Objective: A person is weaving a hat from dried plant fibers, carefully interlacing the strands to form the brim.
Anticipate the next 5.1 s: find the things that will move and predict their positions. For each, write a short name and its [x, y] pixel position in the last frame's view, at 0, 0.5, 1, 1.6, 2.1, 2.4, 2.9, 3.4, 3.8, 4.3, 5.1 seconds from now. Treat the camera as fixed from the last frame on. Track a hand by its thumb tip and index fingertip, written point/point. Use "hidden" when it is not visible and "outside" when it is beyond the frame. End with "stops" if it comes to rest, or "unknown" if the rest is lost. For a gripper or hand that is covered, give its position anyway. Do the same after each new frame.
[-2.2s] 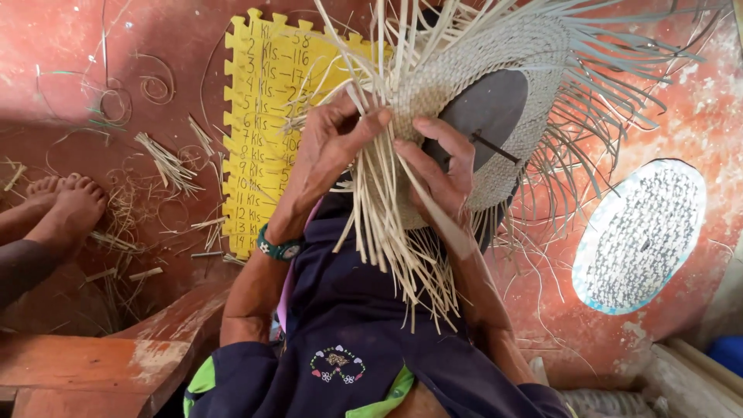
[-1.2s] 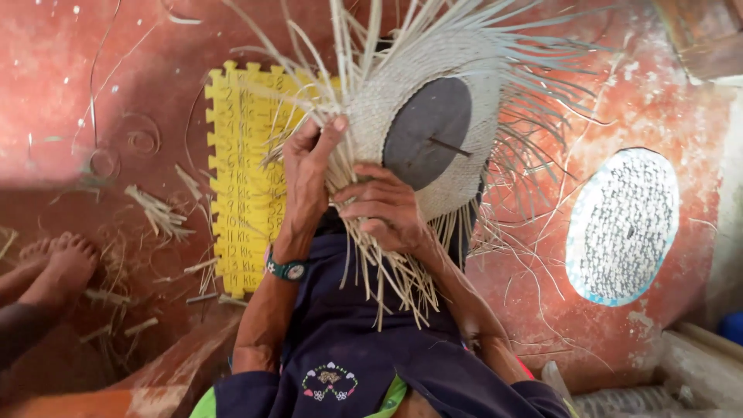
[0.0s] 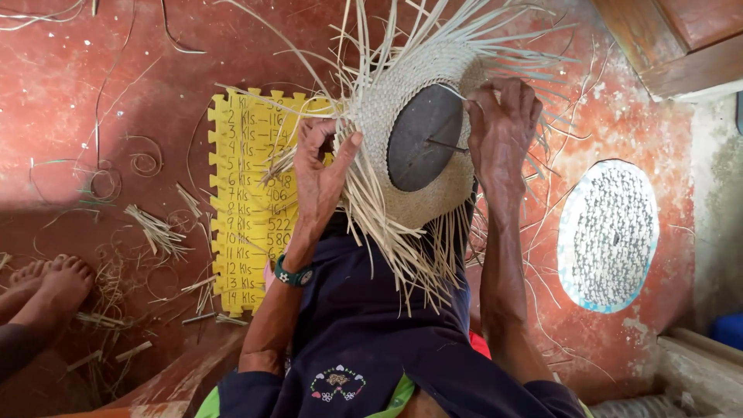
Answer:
partly woven straw hat on a dark form: [418, 134] [408, 125] [389, 118] [387, 124] [387, 125] [388, 124] [386, 125] [382, 123] [385, 123] [390, 123] [397, 121]
single dried fiber strand: [459, 95] [367, 148] [314, 145] [333, 133] [322, 133] [331, 128] [355, 115] hidden hidden hidden hidden
left hand: [358, 139]/[350, 129] [350, 161]/[320, 138] [275, 138]/[290, 149] [333, 138]/[332, 126] [310, 126]/[324, 135] [332, 124]/[331, 134] [322, 129]/[329, 136] [323, 130]/[325, 143] [324, 133]/[331, 136] [329, 128]/[344, 135] [339, 127]/[342, 134]
right hand: [472, 101]/[469, 100] [377, 149]/[370, 146] [358, 141]/[350, 139] [343, 128]/[341, 128] [340, 129]/[340, 129] [341, 125]/[340, 127] [376, 98]/[384, 95] [326, 147]/[321, 127] [328, 121]/[325, 108] [340, 143]/[331, 133] [345, 110]/[343, 113]

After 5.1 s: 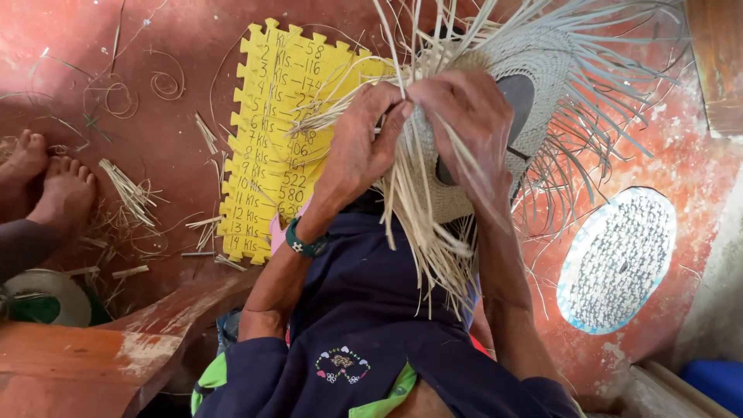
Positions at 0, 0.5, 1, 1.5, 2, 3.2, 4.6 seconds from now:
left hand: [407, 105]/[406, 113] [405, 99]/[410, 99] [413, 100]/[415, 114] [409, 101]/[411, 104] [408, 107]/[414, 97] [412, 98]/[397, 114] [425, 92]/[388, 110]
right hand: [420, 87]/[418, 91] [417, 100]/[414, 89] [430, 99]/[420, 98] [429, 85]/[428, 74] [425, 90]/[419, 65] [446, 87]/[437, 85] [421, 138]/[431, 137]

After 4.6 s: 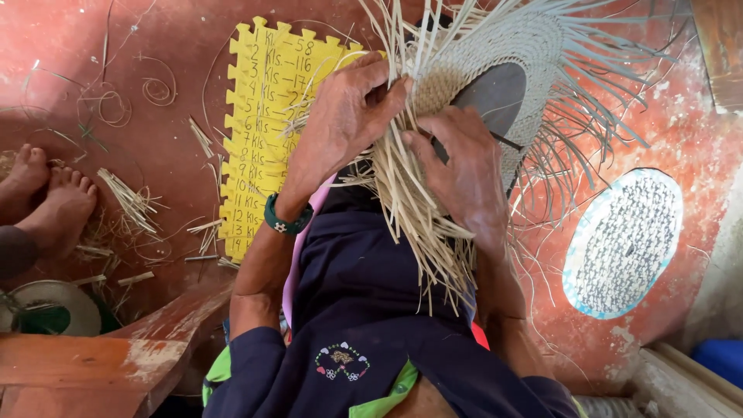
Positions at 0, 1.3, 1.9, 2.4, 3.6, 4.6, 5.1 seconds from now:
single dried fiber strand: hidden hidden [478, 106] [468, 90] [469, 99] [407, 92] hidden
left hand: [408, 85]/[370, 105] [411, 86]/[391, 108] [413, 96]/[414, 95] [415, 97]/[418, 88] [404, 102]/[389, 108] [393, 99]/[395, 105] [405, 106]/[379, 105]
right hand: [406, 132]/[417, 130] [395, 246]/[388, 236] [495, 106]/[483, 105] [489, 84]/[473, 85] [489, 119]/[472, 109] [414, 95]/[416, 84] [319, 166]/[295, 173]

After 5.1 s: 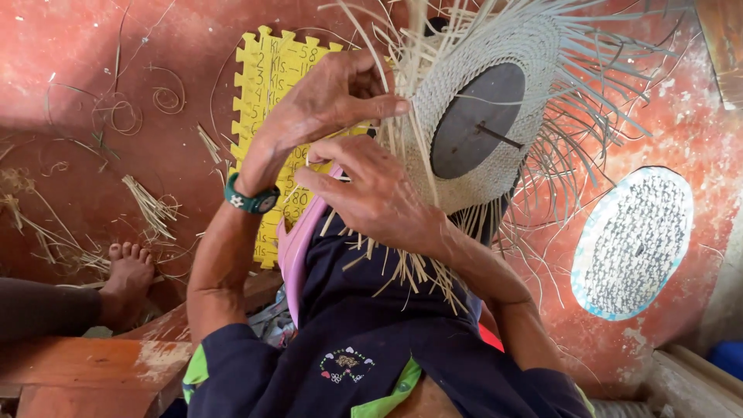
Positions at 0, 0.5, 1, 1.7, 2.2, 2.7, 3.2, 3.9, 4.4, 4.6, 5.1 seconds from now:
left hand: [407, 106]/[381, 105] [383, 101]/[371, 124] [381, 101]/[377, 119] [381, 102]/[377, 120] [375, 108]/[387, 119] [375, 108]/[386, 120] [377, 100]/[384, 115] [376, 99]/[390, 102] [388, 100]/[390, 101] [386, 98]/[391, 96] [395, 95]/[386, 105]
right hand: [323, 166]/[301, 173] [448, 110]/[439, 109] [413, 112]/[407, 94] [424, 112]/[439, 118] [390, 96]/[386, 91] [384, 92]/[382, 92] [385, 105]/[385, 104] [389, 113]/[390, 105] [398, 77]/[394, 73] [391, 90]/[399, 77] [404, 66]/[398, 74]

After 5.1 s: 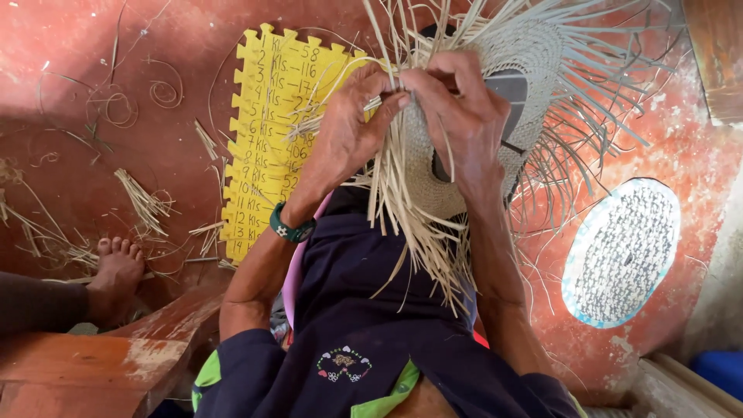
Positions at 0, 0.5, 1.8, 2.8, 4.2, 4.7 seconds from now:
partly woven straw hat on a dark form: [474, 114] [473, 115] [473, 114] [472, 115] [499, 112] [501, 111]
left hand: [404, 99]/[394, 109] [396, 96]/[399, 96] [413, 93]/[416, 92] [409, 97]/[400, 106] [428, 89]/[422, 90] [415, 91]/[405, 99]
right hand: [417, 71]/[410, 78] [416, 83]/[407, 69] [443, 101]/[431, 96] [427, 81]/[415, 64] [437, 103]/[430, 75] [411, 116]/[405, 114]

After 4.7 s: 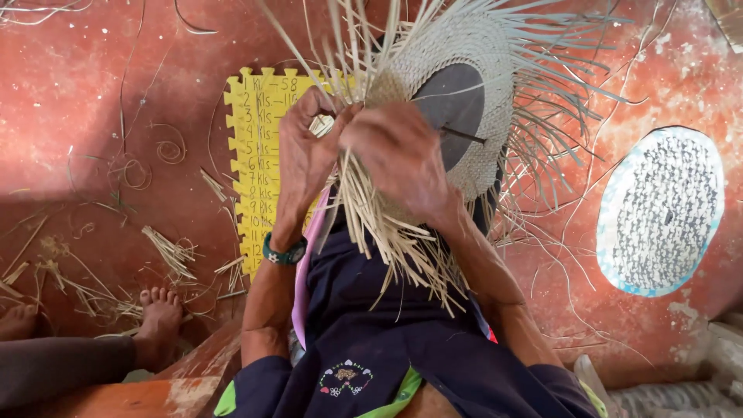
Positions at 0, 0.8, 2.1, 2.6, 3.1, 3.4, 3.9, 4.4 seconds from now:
partly woven straw hat on a dark form: [435, 110] [428, 113] [412, 117] [414, 120] [415, 117] stops
left hand: [350, 110]/[345, 119] [330, 127]/[321, 150] [335, 122]/[334, 116] [337, 122]/[343, 124] [331, 118]/[333, 114] [333, 113]/[341, 115] [338, 116]/[337, 124] [343, 110]/[335, 132]
right hand: [346, 136]/[340, 135] [370, 121]/[346, 114] [327, 111]/[335, 107] [342, 111]/[332, 114] [333, 111]/[333, 94] [355, 120]/[332, 119] [338, 85]/[341, 81] [356, 117]/[343, 116]

